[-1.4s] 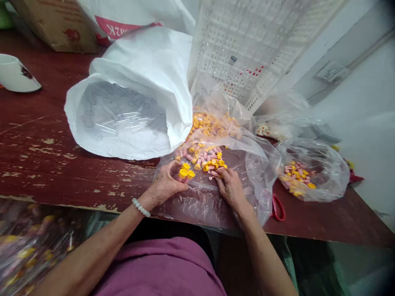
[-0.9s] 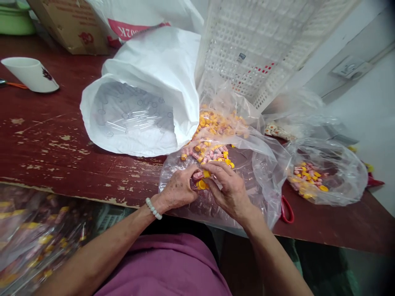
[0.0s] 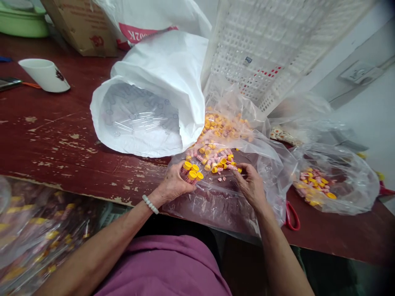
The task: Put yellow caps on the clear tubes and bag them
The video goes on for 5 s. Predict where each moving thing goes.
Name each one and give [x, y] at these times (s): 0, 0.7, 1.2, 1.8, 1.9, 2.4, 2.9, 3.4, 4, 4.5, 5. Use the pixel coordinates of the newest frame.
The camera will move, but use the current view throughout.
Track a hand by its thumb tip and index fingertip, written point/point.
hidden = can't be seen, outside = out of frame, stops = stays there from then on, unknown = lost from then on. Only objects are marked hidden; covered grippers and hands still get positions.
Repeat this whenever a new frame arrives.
bundle of clear tubes: [189, 174] [192, 181] [150, 184] outside outside outside hidden hidden hidden hidden hidden
yellow cap with pink insert: [238, 170] [195, 174] hidden hidden hidden hidden hidden hidden hidden hidden hidden
left hand: [197, 186]/[194, 172] [198, 188]/[199, 181] [170, 200]/[171, 190] [15, 234]/[19, 219] outside outside unknown
right hand: [233, 169]/[234, 166] [205, 190]/[192, 180] [152, 209]/[147, 174] [17, 244]/outside outside [3, 244]/outside [148, 132]/[138, 124] [139, 129]/[133, 122] [141, 134]/[139, 127] [134, 132]/[137, 128] [133, 134]/[143, 136]

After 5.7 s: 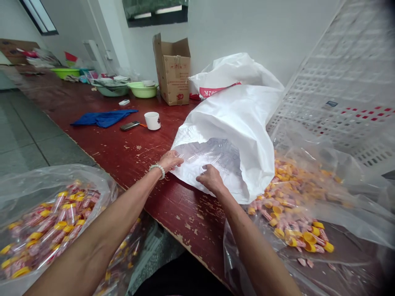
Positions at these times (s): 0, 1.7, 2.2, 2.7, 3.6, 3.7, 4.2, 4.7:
bundle of clear tubes: hidden [193, 173] [196, 175] [203, 182] [210, 196] [211, 198] [225, 222] [232, 233]
left hand: [181, 162]/[180, 159] [196, 182]/[196, 162] [205, 186]/[199, 168] [213, 194]/[209, 173] [221, 209]/[214, 189] [223, 214]/[216, 193] [241, 243]/[235, 218] [233, 243]/[240, 228]
right hand: [200, 177]/[204, 169] [184, 178]/[198, 159] [185, 185]/[200, 162] [219, 169]/[206, 168] [226, 185]/[221, 180] [254, 203]/[247, 194] [310, 249]/[303, 237] [282, 253]/[279, 245]

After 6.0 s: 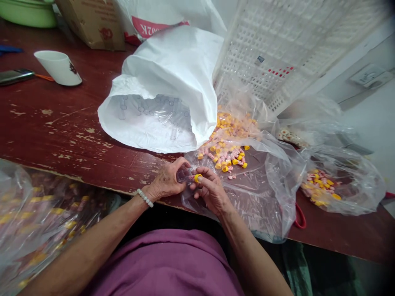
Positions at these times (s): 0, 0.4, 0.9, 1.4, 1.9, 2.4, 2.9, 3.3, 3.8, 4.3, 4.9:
yellow cap with pink insert: [197, 178] [199, 176] [194, 170] [195, 172] [194, 172] [195, 170] [190, 172] [193, 171] [196, 170] stops
yellow cap with pink insert: hidden hidden hidden [227, 160] [186, 164] stops
right hand: [197, 177]/[199, 171] [199, 176]/[200, 170] [222, 167]/[221, 165] [223, 164]/[224, 158] [184, 178]/[184, 168] [243, 164]/[242, 162] [197, 176]/[187, 162] [201, 180]/[189, 171] [235, 159]/[236, 158] [186, 169]/[183, 159] [227, 162]/[224, 160]

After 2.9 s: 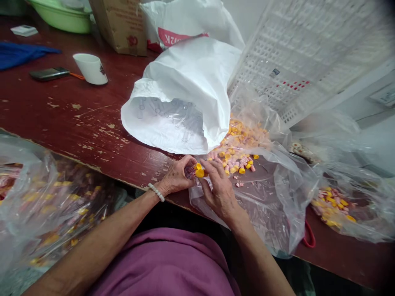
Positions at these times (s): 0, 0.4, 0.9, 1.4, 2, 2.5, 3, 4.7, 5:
yellow cap with pink insert: hidden hidden hidden hidden hidden [250, 164] [206, 159] hidden hidden
left hand: [195, 179]/[197, 167] [196, 178]/[197, 168] [192, 179]/[196, 166] [194, 177]/[195, 167] [192, 178]/[196, 166] [192, 178]/[196, 166] [193, 178]/[193, 170] outside outside
right hand: [207, 178]/[199, 163] [211, 183]/[199, 173] [244, 166]/[244, 165] [198, 170]/[196, 160] [236, 168]/[233, 166] [244, 167]/[243, 165] [209, 163]/[203, 156] [189, 186]/[188, 165] [196, 167]/[190, 156]

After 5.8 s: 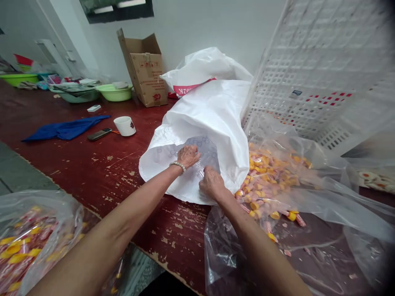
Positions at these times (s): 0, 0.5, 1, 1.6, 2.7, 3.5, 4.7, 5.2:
bundle of clear tubes: hidden hidden hidden hidden hidden hidden [178, 176] [189, 189]
left hand: [199, 154]/[198, 153] [203, 165]/[202, 160] [163, 180]/[178, 167] [185, 186]/[178, 187] [184, 169]/[182, 169] [191, 176]/[198, 173] [186, 187]/[182, 166] [197, 197]/[189, 174]
right hand: [205, 181]/[205, 173] [209, 180]/[210, 172] [213, 178]/[209, 169] [206, 177]/[204, 171] [209, 174]/[210, 166] [210, 170]/[212, 167] [182, 174]/[185, 164] [179, 200]/[197, 175]

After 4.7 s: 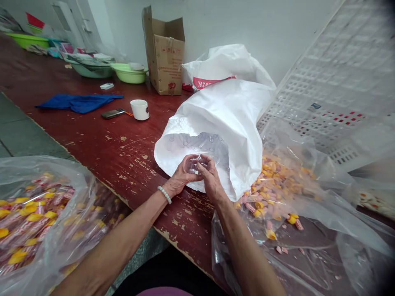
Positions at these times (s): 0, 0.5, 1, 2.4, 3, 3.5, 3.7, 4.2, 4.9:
bundle of clear tubes: [194, 165] [203, 179] [202, 188] [218, 211] stops
yellow cap with pink insert: hidden hidden hidden hidden hidden hidden [299, 217] [241, 213] [230, 216]
left hand: [203, 177]/[199, 157] [210, 188]/[204, 166] [213, 198]/[208, 175] [226, 224]/[226, 198] [224, 223]/[225, 196] stops
right hand: [201, 164]/[201, 155] [195, 187]/[210, 168] [220, 206]/[223, 189] [241, 223]/[227, 207] [242, 223]/[229, 204] [306, 225]/[301, 215] [301, 223]/[297, 213] [236, 219]/[240, 211] [237, 235]/[236, 217]

